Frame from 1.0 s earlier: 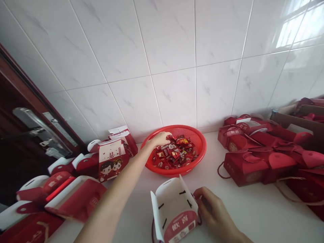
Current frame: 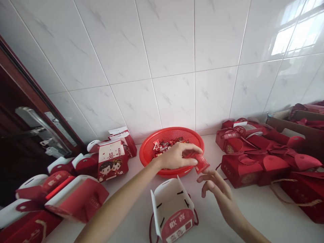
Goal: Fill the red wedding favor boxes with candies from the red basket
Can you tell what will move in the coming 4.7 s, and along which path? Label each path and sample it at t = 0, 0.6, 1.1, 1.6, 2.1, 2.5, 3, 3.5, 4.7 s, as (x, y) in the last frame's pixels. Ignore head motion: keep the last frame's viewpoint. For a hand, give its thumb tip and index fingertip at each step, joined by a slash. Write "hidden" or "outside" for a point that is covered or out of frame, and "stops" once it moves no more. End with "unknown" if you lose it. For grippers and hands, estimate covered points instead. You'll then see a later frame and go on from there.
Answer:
red square candy packet: (201, 163) (210, 177) (206, 179) (207, 178) (220, 173) (217, 178) (218, 181) (218, 180) (224, 182)
red candy packet with round white picture: hidden hidden hidden hidden (203, 171) (205, 178) (207, 183) (207, 182) (213, 181)
left hand: (196, 161)/(201, 152) (188, 152)/(193, 145) (179, 149)/(186, 141) (186, 144)/(184, 147) (205, 163)/(202, 167) (206, 170)/(204, 175) (178, 143)/(179, 145) (169, 151)/(172, 147) (178, 139)/(180, 139)
right hand: (206, 180)/(199, 177) (207, 182)/(204, 181) (204, 179)/(200, 183) (206, 177)/(201, 182) (216, 173)/(209, 168) (210, 179)/(206, 180) (209, 181)/(204, 182) (209, 180)/(205, 182) (212, 182)/(218, 190)

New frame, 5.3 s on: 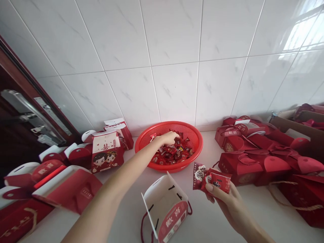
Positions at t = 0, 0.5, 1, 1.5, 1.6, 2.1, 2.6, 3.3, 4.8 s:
small red favor box with red cord handles: (166, 208) (166, 208) (166, 208) (166, 208) (166, 208) (166, 208) (166, 208) (166, 208) (167, 215)
red square candy packet: (220, 182) (219, 183) (218, 184) (218, 184) (218, 184) (215, 187) (215, 185) (220, 186) (181, 185)
red candy packet with round white picture: (208, 180) (207, 181) (206, 182) (206, 183) (206, 183) (204, 185) (204, 184) (207, 186) (166, 193)
dark red candy packet with white label: (199, 175) (199, 177) (198, 178) (197, 180) (197, 179) (196, 182) (195, 180) (197, 182) (153, 193)
pink and white candy packet: hidden hidden hidden hidden (169, 141) (166, 143) (161, 148) (154, 154) (154, 154)
left hand: (173, 144)/(180, 141) (166, 142)/(175, 139) (173, 148)/(171, 146) (171, 143)/(169, 142) (171, 139)/(169, 140) (162, 142)/(163, 137) (165, 147)/(172, 146) (167, 148)/(166, 145) (154, 187)/(152, 200)
right hand: (206, 182)/(211, 189) (205, 184)/(204, 180) (204, 185)/(207, 187) (203, 186)/(208, 191) (204, 186)/(209, 192) (201, 188)/(208, 195) (201, 187)/(208, 194) (205, 189)/(206, 187) (165, 207)/(156, 186)

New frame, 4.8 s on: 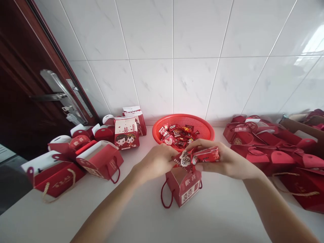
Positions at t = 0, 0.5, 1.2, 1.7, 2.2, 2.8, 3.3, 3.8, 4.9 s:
small red favor box with red cord handles: (184, 185) (180, 182) (182, 177) (184, 177) (183, 177) (183, 180) (183, 181) (183, 182) (181, 185)
red square candy packet: (208, 155) (210, 153) (204, 148) (198, 156) (205, 144) (193, 157) (201, 152) (191, 163) (196, 173)
red candy packet with round white picture: (195, 159) (199, 158) (194, 151) (190, 157) (193, 149) (185, 155) (195, 152) (183, 165) (187, 176)
left hand: (176, 161)/(175, 170) (179, 160)/(184, 165) (181, 158)/(184, 160) (180, 152)/(184, 153) (181, 164)/(185, 160) (177, 194)/(188, 159) (179, 197)/(187, 164) (179, 197)/(184, 152) (181, 196)/(181, 154)
right hand: (195, 168)/(185, 155) (198, 164)/(191, 154) (193, 156)/(191, 151) (193, 162)/(189, 159) (192, 149)/(188, 144) (186, 162)/(177, 154) (197, 148)/(195, 145) (187, 167)/(190, 166) (194, 175)/(197, 180)

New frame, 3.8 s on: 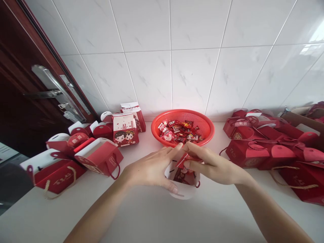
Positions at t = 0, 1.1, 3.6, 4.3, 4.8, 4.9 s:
red square candy packet: (190, 159) (195, 169) hidden hidden hidden hidden
red candy packet with round white picture: (182, 161) (186, 172) hidden hidden hidden hidden
left hand: (178, 192)/(184, 148) (180, 191)/(180, 149) (182, 190)/(183, 151) (180, 197)/(184, 152) (180, 202)/(182, 159) (180, 203)/(182, 159)
right hand: (186, 163)/(189, 162) (193, 171)/(196, 175) unknown

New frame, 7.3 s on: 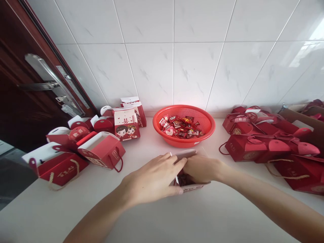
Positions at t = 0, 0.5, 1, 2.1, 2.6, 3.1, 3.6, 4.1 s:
small red favor box with red cord handles: (189, 173) (189, 173) (192, 173) (189, 170) (189, 167) (186, 165) stops
left hand: (184, 190)/(187, 164) (182, 187)/(188, 150) (177, 222)/(194, 195) unknown
right hand: (191, 175)/(190, 179) (192, 165)/(180, 167) (198, 163)/(181, 166) (193, 176)/(202, 181) (189, 173)/(195, 179) (194, 164)/(178, 163) (200, 163)/(198, 150) (197, 173)/(190, 161)

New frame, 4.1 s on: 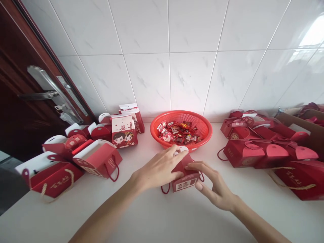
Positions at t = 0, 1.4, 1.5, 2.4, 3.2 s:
left hand: (183, 173)/(190, 153) (183, 170)/(179, 168) (184, 166)/(178, 167) (186, 168)/(178, 160) (195, 151)/(196, 136)
right hand: (194, 182)/(187, 169) (196, 168)/(190, 169) (196, 169)/(189, 169) (211, 154)/(215, 162) (189, 159)/(190, 160)

